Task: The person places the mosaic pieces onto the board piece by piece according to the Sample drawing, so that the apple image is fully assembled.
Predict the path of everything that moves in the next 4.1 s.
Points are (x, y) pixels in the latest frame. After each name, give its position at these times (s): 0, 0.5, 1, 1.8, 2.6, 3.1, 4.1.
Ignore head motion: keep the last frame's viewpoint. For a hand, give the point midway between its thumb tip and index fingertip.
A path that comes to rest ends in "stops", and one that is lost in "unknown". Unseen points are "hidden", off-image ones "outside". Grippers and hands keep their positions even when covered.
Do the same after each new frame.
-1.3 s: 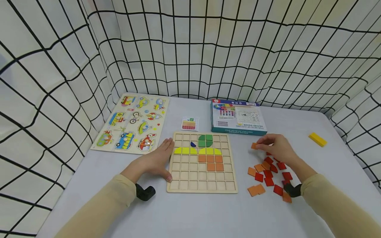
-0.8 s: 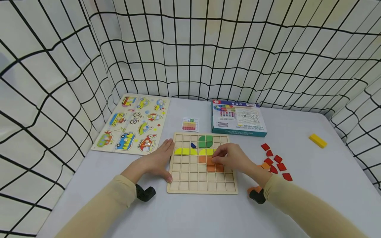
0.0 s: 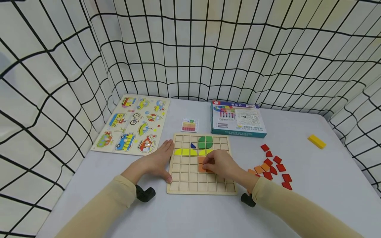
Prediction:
orange square tile: (259, 170) (259, 170) (259, 170) (259, 168) (204, 157) (193, 159) (193, 160)
right hand: (195, 166) (202, 162) (248, 161) (250, 166) (199, 155) (187, 158) (201, 155)

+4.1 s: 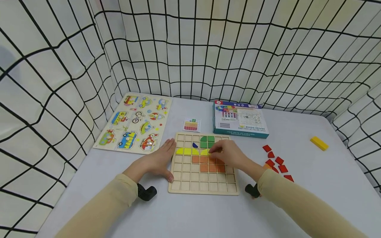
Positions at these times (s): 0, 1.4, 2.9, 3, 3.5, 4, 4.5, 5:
orange square tile: (267, 167) (262, 166) (195, 167) stops
orange square tile: (253, 173) (253, 173) (253, 173) (253, 173) (253, 173) (254, 174) (252, 175) (215, 159)
right hand: (203, 154) (253, 165) (188, 165) (188, 165) (220, 157) (245, 174) (242, 174) (210, 158)

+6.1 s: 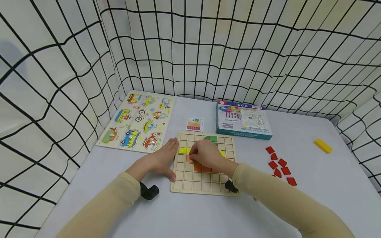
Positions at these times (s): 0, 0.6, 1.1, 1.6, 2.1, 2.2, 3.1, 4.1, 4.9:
orange square tile: (257, 194) (257, 194) (257, 194) (257, 196) (255, 190) (249, 185) (189, 165) stops
right hand: (182, 156) (190, 153) (234, 162) (245, 196) (242, 191) (237, 186) (183, 163) (192, 160) (253, 185)

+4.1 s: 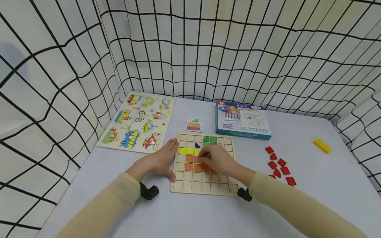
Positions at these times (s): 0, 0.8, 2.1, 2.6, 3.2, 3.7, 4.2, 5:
orange square tile: hidden (263, 193) (233, 173) (197, 158) (182, 158) stops
right hand: (192, 160) (252, 185) (226, 171) (191, 157) (174, 155) (174, 156) (175, 155) (257, 165)

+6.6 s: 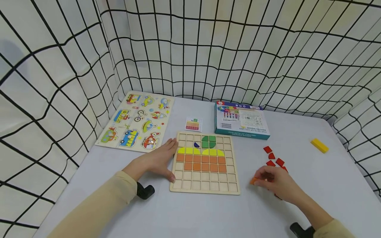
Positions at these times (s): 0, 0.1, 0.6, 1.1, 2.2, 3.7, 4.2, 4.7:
orange square tile: (254, 180) (241, 176) (195, 164) (180, 165) stops
red square tile: hidden hidden hidden hidden hidden (259, 182) (232, 171) (188, 172)
right hand: (245, 180) (233, 174) (189, 163) (172, 163) (177, 162) (250, 181) (225, 170) (183, 170)

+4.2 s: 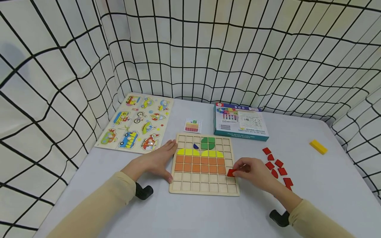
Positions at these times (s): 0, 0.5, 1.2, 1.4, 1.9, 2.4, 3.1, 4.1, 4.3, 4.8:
red square tile: (232, 173) (188, 174) (178, 175) stops
red square tile: (267, 151) (267, 151) (267, 151) (267, 151) (267, 151) (265, 150) (264, 150) (193, 171) (188, 175) (186, 177)
right hand: (225, 171) (182, 172) (172, 173) (172, 174) (183, 168) (244, 150) (256, 151) (187, 168) (181, 172) (179, 175)

